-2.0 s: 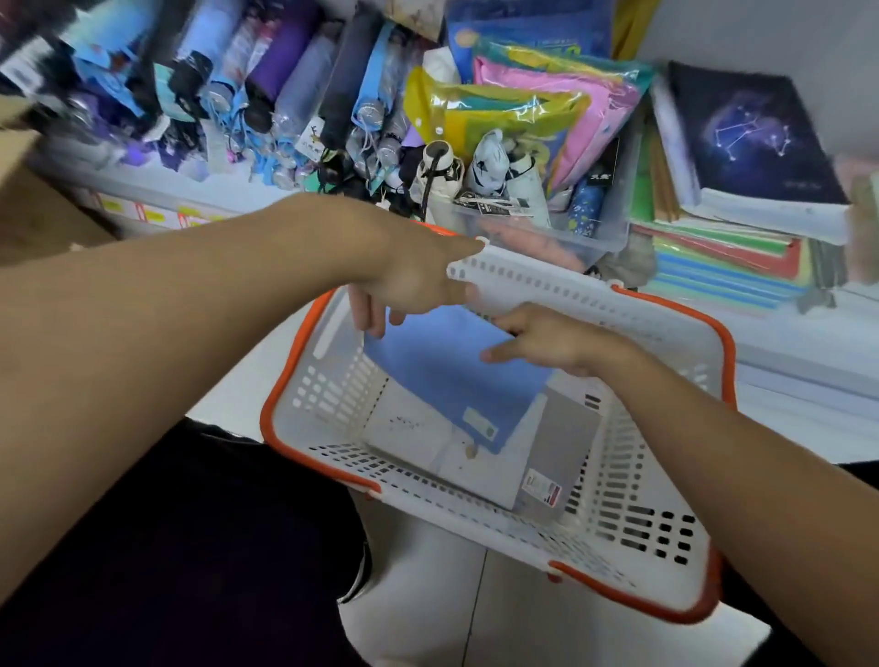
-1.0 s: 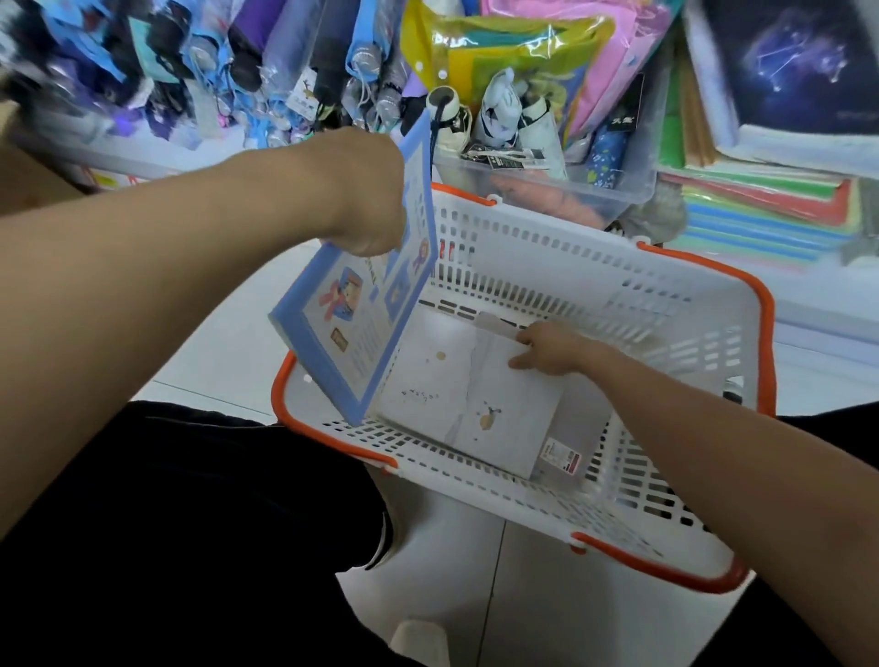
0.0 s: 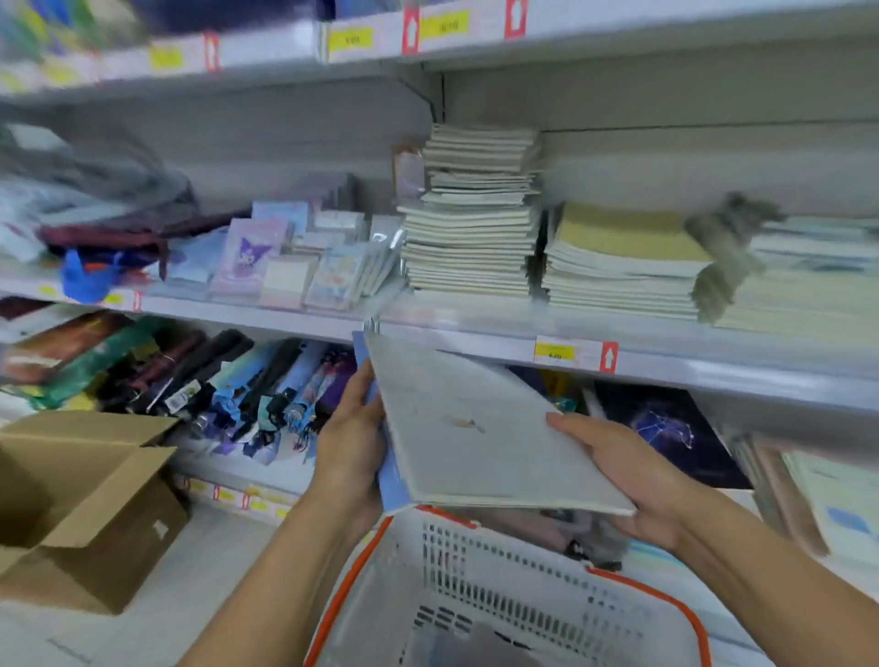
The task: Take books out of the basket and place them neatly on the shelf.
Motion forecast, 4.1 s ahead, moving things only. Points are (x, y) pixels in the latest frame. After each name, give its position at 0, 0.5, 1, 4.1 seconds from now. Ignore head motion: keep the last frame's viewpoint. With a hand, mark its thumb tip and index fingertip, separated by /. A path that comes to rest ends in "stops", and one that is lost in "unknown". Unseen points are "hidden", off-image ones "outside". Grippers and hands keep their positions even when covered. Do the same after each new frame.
blue notebook with cartoon cover: (385, 461) (512, 309) hidden hidden
white notebook with small drawing: (474, 433) outside (778, 241) hidden
left hand: (398, 397)/(400, 354) (499, 405)/(495, 320) (590, 294)/(594, 274) (374, 541)/(397, 520)
right hand: (549, 427)/(523, 439) (666, 442)/(616, 394) (731, 286)/(726, 250) (499, 632)/(509, 630)

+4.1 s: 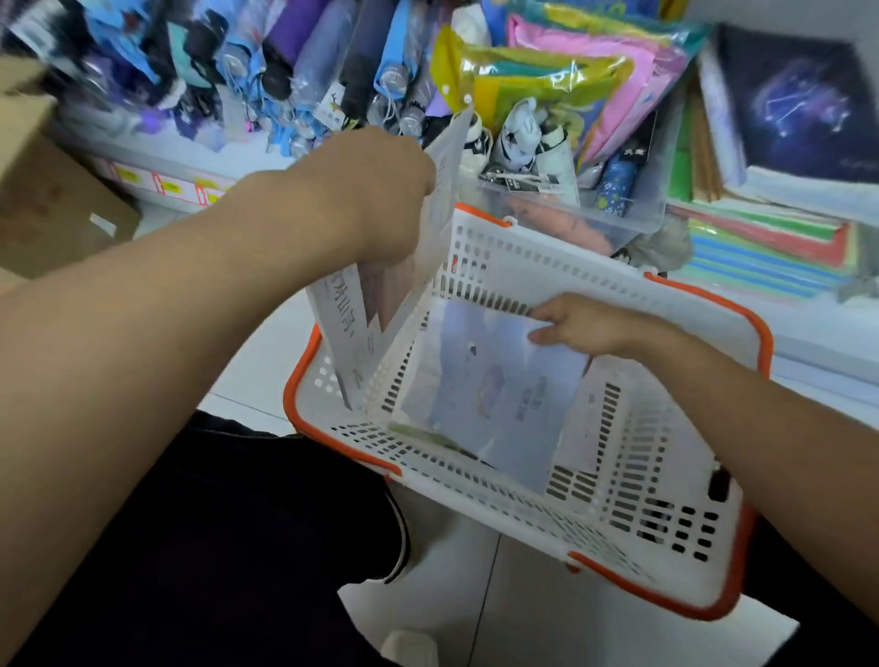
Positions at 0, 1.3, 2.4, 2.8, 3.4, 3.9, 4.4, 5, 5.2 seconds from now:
pale lavender notebook: (584, 426) (584, 426) (584, 426) (584, 426) (513, 406) (440, 375) (413, 363) (420, 368) (422, 365)
white notebook with green spine: hidden hidden hidden (463, 363) (463, 363) (494, 392) (482, 405) (486, 412) (483, 414)

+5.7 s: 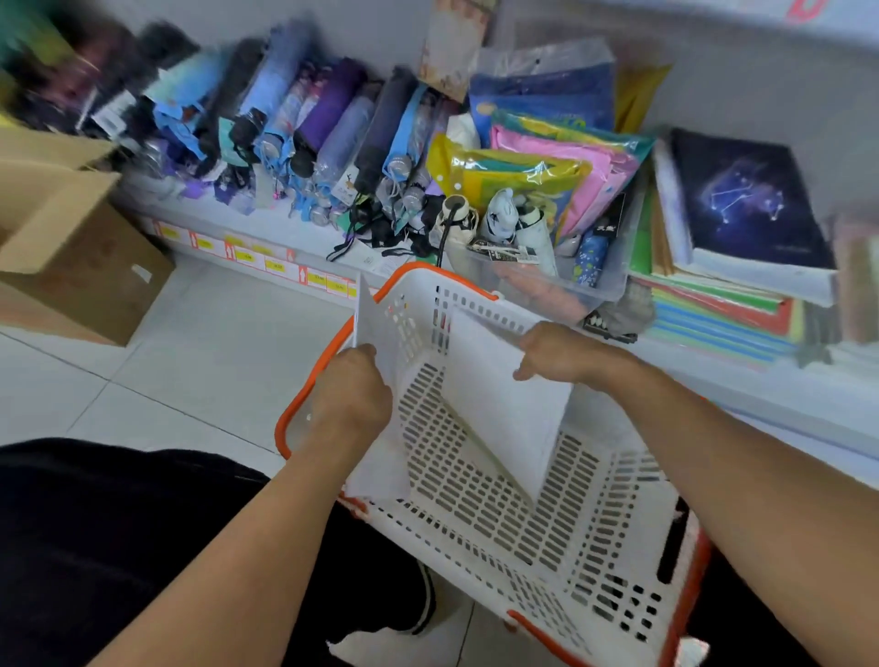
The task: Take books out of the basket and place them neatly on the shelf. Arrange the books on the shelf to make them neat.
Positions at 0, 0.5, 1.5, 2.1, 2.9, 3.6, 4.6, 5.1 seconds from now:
pale lavender notebook: (380, 392) outside hidden hidden hidden hidden hidden hidden
white notebook with green spine: (504, 402) (709, 57) outside outside outside outside outside outside
left hand: (367, 383)/(370, 352) (498, 49)/outside outside outside outside outside outside outside
right hand: (512, 377)/(523, 374) (746, 172)/(738, 152) outside outside outside outside outside outside

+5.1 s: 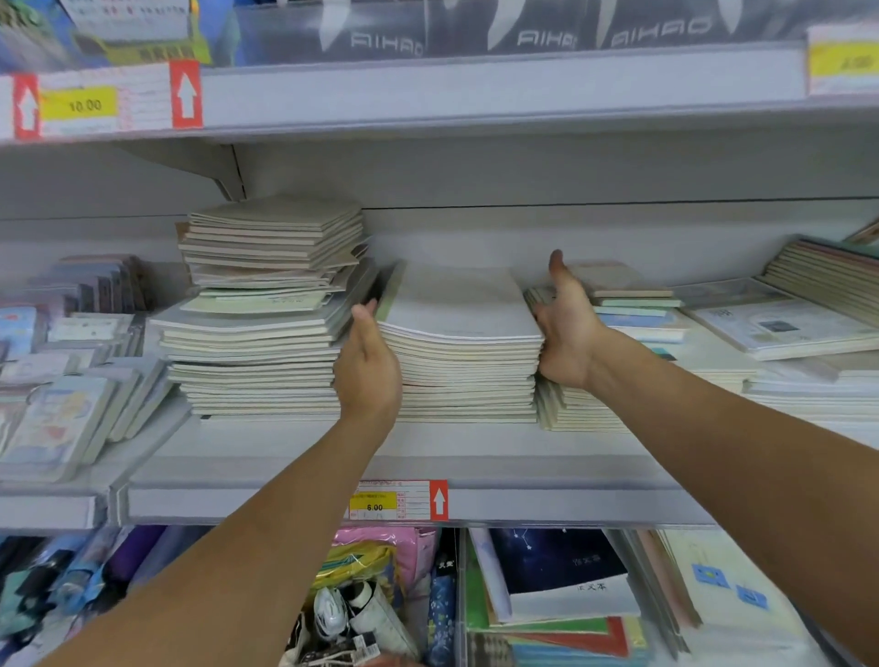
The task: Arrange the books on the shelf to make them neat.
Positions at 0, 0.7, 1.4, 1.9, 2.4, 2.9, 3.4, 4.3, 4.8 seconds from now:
left hand: (352, 305)/(372, 295) (419, 384)/(350, 310) (415, 378)/(374, 331) (410, 373)/(392, 362) (412, 380)/(394, 359) (422, 402)/(396, 372) (419, 399)/(394, 380) (419, 413)/(384, 391) (407, 385)/(384, 361)
right hand: (551, 248)/(489, 301) (516, 288)/(498, 324) (506, 390)/(534, 362) (491, 392)/(522, 362) (494, 404)/(522, 361) (502, 399)/(527, 367) (503, 402)/(514, 381) (491, 400)/(528, 377) (502, 381)/(531, 370)

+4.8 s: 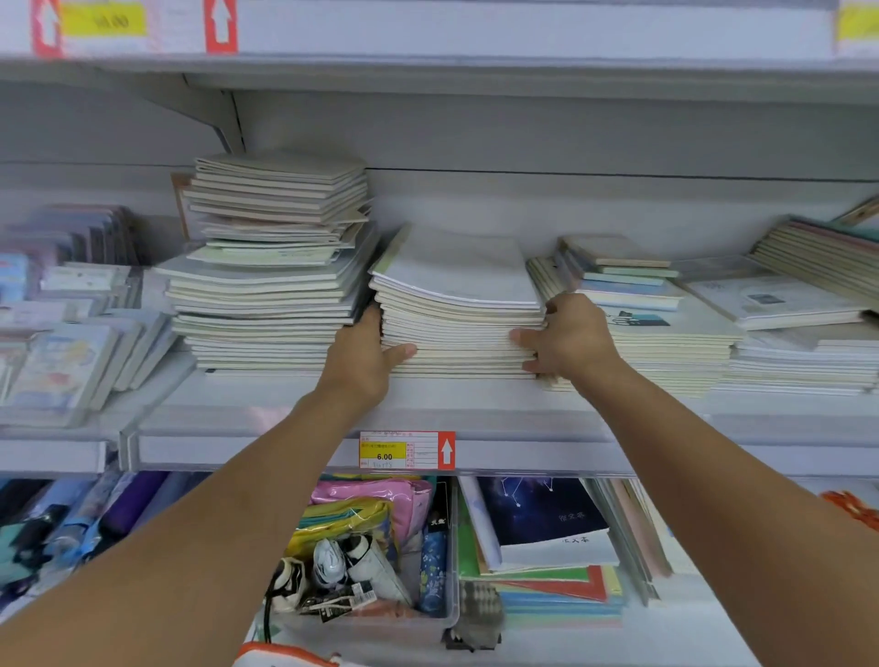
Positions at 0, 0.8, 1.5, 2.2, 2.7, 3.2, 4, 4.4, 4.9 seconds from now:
short stack of notebooks: (457, 330) (478, 328) (479, 328) (417, 327) stops
left hand: (414, 344)/(391, 321) (448, 273)/(384, 252) (458, 278)/(382, 263) (334, 305)/(278, 273) (231, 308)/(211, 295) (199, 271)/(219, 305) (235, 324)/(226, 315) (260, 368)/(219, 308) (245, 335)/(226, 302)
right hand: (507, 342)/(535, 332) (566, 226)/(512, 278) (590, 228)/(521, 269) (459, 274)/(465, 267) (315, 362)/(327, 341) (318, 364)/(338, 349) (322, 338)/(355, 325) (334, 339)/(357, 322) (345, 355)/(361, 327)

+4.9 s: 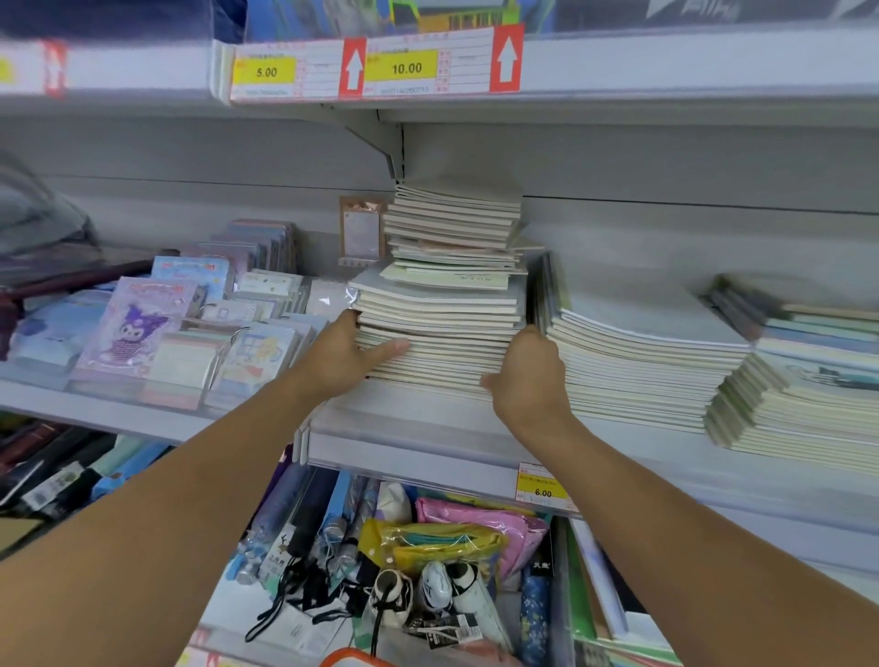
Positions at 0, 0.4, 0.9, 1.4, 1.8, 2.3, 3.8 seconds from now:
left hand: (407, 349)/(387, 315) (394, 335)/(382, 330) (401, 333)/(389, 325) (407, 327)/(382, 300) (414, 316)/(386, 307) (418, 288)/(374, 265) (445, 277)/(402, 212)
right hand: (495, 379)/(514, 353) (494, 377)/(518, 368) (470, 336)/(494, 337) (495, 321)/(503, 315) (467, 318)/(508, 299) (480, 291)/(500, 305) (467, 281)/(491, 257)

